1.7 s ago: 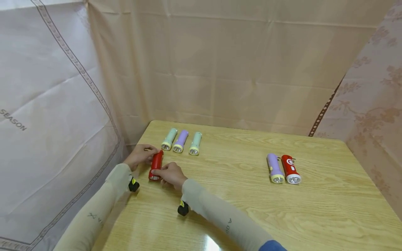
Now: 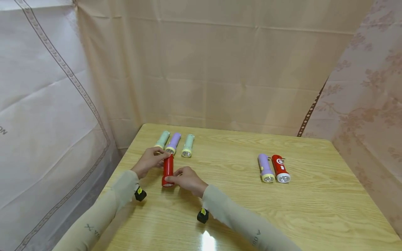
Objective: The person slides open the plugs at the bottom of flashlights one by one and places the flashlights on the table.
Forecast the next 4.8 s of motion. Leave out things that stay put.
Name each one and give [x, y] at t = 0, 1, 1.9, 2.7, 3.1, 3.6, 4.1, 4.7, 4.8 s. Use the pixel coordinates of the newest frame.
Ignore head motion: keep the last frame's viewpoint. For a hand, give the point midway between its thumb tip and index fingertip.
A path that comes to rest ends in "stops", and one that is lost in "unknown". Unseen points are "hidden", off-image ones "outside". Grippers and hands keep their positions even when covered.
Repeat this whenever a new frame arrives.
plain red flashlight: [168, 169] [185, 173] [198, 178] [204, 181] [206, 180] [209, 181] [212, 183] [212, 187] [212, 187]
left hand: [169, 155] [185, 158] [200, 162] [205, 165] [206, 164] [211, 166] [215, 172] [215, 180] [215, 180]
right hand: [169, 179] [188, 184] [201, 188] [207, 190] stops

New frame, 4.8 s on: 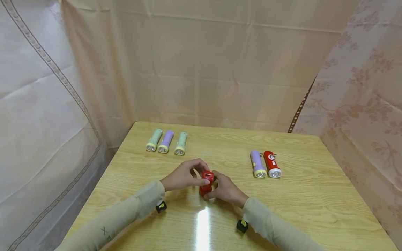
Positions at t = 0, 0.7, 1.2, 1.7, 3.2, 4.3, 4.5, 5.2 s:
left hand: [209, 176] [209, 173] [209, 173] [210, 174] [209, 176] [204, 164] stops

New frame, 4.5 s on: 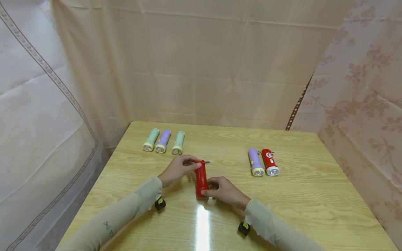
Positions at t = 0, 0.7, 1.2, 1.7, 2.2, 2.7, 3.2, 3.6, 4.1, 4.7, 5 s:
plain red flashlight: [201, 179] [202, 179] [203, 176] [210, 173] [217, 168] [222, 166] [228, 164] [231, 163] [233, 161] [236, 161] [238, 161]
left hand: [201, 163] [203, 165] [203, 161] [211, 158] [217, 155] [223, 152] [228, 151] [231, 150] [234, 149] [237, 150] [238, 149]
right hand: [202, 188] [202, 188] [205, 185] [212, 181] [219, 177] [225, 174] [230, 172] [234, 170] [237, 169] [240, 168] [241, 167]

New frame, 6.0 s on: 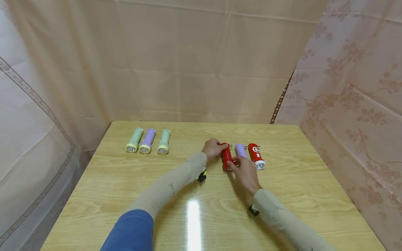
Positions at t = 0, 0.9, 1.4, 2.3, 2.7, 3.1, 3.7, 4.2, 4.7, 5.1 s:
left hand: [226, 148] [225, 149] [222, 150] [213, 154] [208, 159] [200, 165] [195, 164] [182, 152] [173, 140] [170, 133]
right hand: [230, 161] [230, 161] [230, 160] [226, 162] [217, 170] [214, 175] [210, 178] [203, 173] [194, 165] [186, 161]

